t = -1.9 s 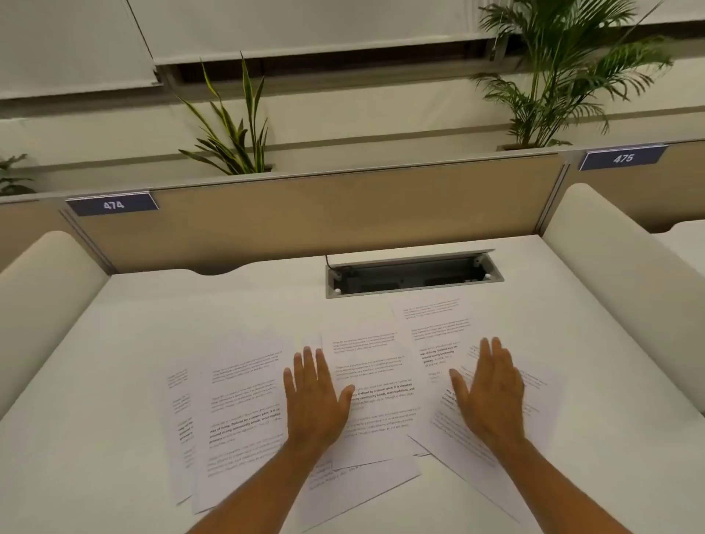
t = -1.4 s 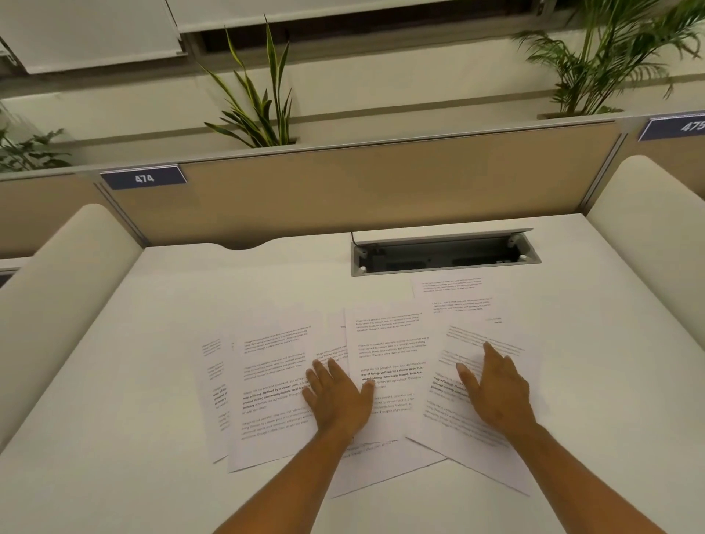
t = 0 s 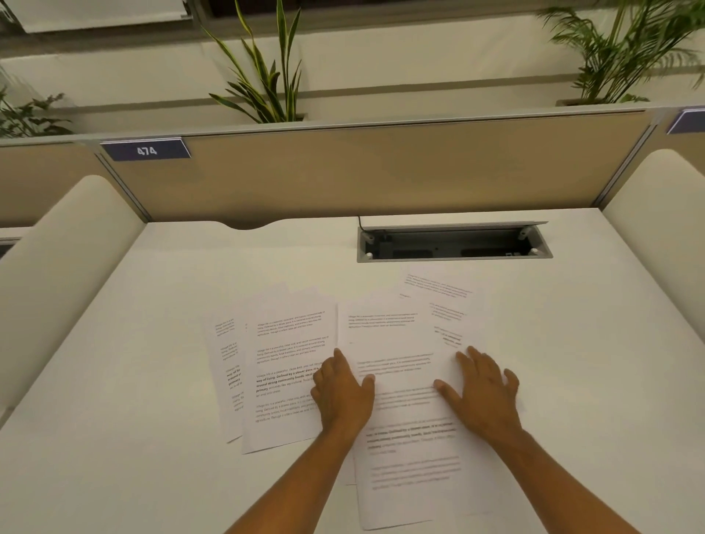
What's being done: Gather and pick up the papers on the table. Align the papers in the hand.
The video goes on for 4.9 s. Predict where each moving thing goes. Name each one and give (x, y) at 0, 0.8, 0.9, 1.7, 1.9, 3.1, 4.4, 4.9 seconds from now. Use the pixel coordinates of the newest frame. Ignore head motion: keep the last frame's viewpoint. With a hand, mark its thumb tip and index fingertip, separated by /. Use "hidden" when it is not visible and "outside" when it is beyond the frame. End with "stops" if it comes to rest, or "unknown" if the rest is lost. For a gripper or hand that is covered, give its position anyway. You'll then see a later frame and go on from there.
stack of printed papers: (419, 402) (414, 392) (417, 394) (432, 401) (433, 371) (440, 324) (295, 333) (298, 375)
bunch of printed sheets: (396, 369) (396, 369) (396, 369) (396, 369) (396, 369) (396, 369) (434, 394) (429, 390)
left hand: (369, 373)/(331, 350) (373, 369)/(353, 357) (374, 367)/(356, 359) (390, 356)/(388, 363) (389, 332)/(387, 319) (398, 301)/(381, 286) (261, 343)/(259, 331) (259, 372)/(258, 359)
right hand: (441, 378)/(467, 351) (441, 358)/(459, 357) (436, 365)/(448, 356) (461, 364)/(460, 345) (471, 328)/(470, 313) (469, 325)/(481, 290) (443, 393)/(500, 372) (443, 395)/(488, 360)

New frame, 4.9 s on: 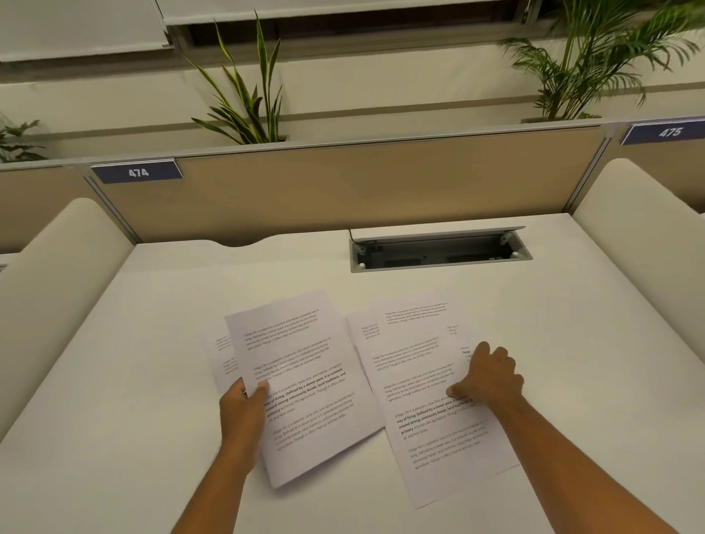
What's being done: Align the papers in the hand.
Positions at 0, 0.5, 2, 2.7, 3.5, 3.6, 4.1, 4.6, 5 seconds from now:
stack of printed papers: (303, 383) (314, 388) (332, 381) (407, 356) (457, 337) (460, 331) (472, 335) (464, 339) (456, 339)
bunch of printed sheets: (430, 391) (434, 381) (407, 303) (409, 355) hidden hidden hidden hidden hidden
left hand: (263, 384)/(262, 371) (274, 390)/(271, 375) (302, 372)/(303, 358) (346, 337)/(357, 333) (399, 329)/(407, 318) (400, 327)/(409, 314) (411, 290)/(408, 287) (413, 323)/(411, 309) (407, 342)/(410, 330)
right hand: (444, 393)/(483, 357) (462, 354)/(472, 353) (450, 296)/(453, 288) (436, 351)/(435, 336) (507, 327)/(511, 309) (513, 323)/(515, 307) (540, 310)/(531, 298) (507, 327)/(511, 310) (492, 341)/(495, 327)

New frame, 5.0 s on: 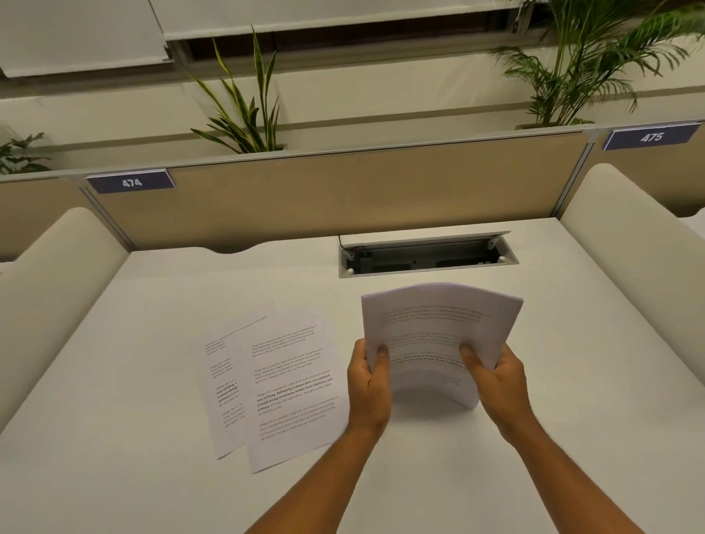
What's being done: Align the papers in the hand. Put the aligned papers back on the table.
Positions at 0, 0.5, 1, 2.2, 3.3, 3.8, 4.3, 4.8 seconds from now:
stack of printed papers: (432, 341) (434, 329) (422, 346) (438, 339) (388, 329) stops
bunch of printed sheets: (280, 385) (275, 382) (271, 385) (278, 333) (375, 312) hidden hidden hidden
left hand: (384, 344)/(387, 332) (293, 367)/(248, 374) (275, 384)/(216, 389) (250, 343)/(243, 326) (366, 333)/(355, 318) (350, 315)/(335, 303) (344, 329)/(347, 316) (334, 334)/(340, 322)
right hand: (467, 343)/(470, 330) (463, 339)/(462, 332) (446, 348)/(445, 341) (463, 332)/(457, 319) (423, 326)/(422, 311) (420, 323)/(436, 296) (420, 318)/(429, 300) (425, 320)/(435, 301)

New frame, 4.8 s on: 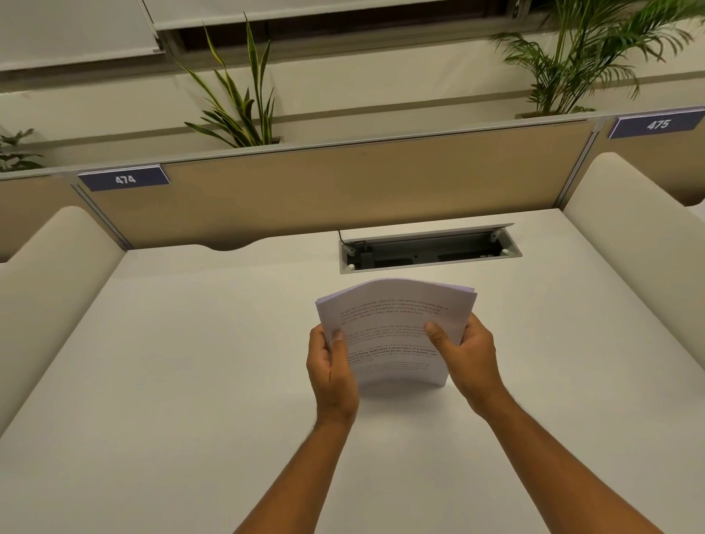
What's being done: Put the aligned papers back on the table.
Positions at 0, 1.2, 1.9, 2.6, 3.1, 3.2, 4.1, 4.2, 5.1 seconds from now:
stack of printed papers: (394, 333) (396, 332) (384, 317) (361, 330) (370, 315) (371, 333) (379, 343) (379, 340) (356, 312)
left hand: (337, 335)/(343, 322) (345, 347)/(353, 335) (344, 310)/(345, 311) (280, 322)/(271, 309) (289, 330)/(291, 322) (294, 338)/(294, 331) (303, 358)/(305, 346) (303, 357)/(306, 346) (290, 350)/(298, 338)
right hand: (430, 319)/(440, 299) (431, 326)/(436, 306) (448, 276)/(435, 276) (451, 300)/(436, 294) (464, 326)/(452, 319) (459, 337)/(449, 332) (461, 358)/(447, 359) (461, 357)/(447, 357) (447, 328)/(435, 321)

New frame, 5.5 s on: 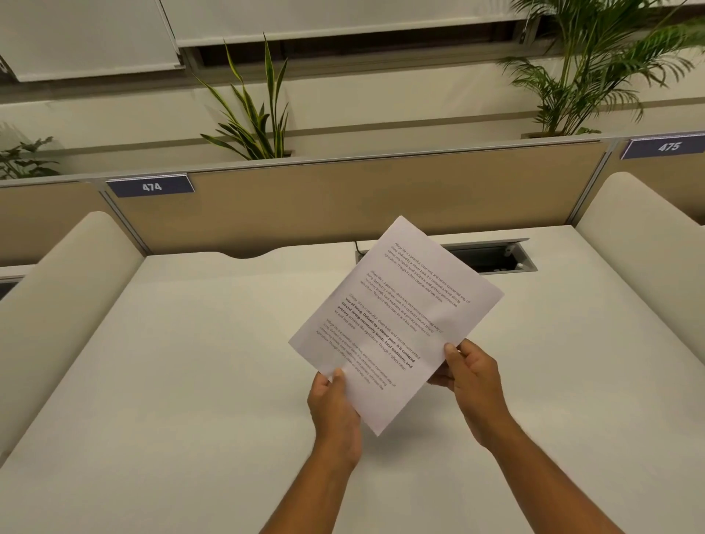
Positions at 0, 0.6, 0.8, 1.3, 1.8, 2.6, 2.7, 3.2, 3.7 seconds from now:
stack of printed papers: (392, 322) (402, 339) (406, 312) (398, 327) (384, 332) (301, 307) (299, 299) (305, 287) (307, 288)
left hand: (337, 373)/(342, 358) (335, 332)/(348, 326) (334, 330)/(345, 323) (337, 355)/(347, 344) (324, 343)/(323, 329) (252, 313)/(258, 304) (253, 303)/(259, 296) (262, 287)/(265, 284) (261, 286)/(268, 288)
right hand: (449, 346)/(432, 341) (462, 327)/(445, 330) (469, 318)/(453, 315) (454, 333)/(442, 335) (430, 313)/(426, 306) (338, 285)/(341, 282) (336, 276)/(340, 274) stops

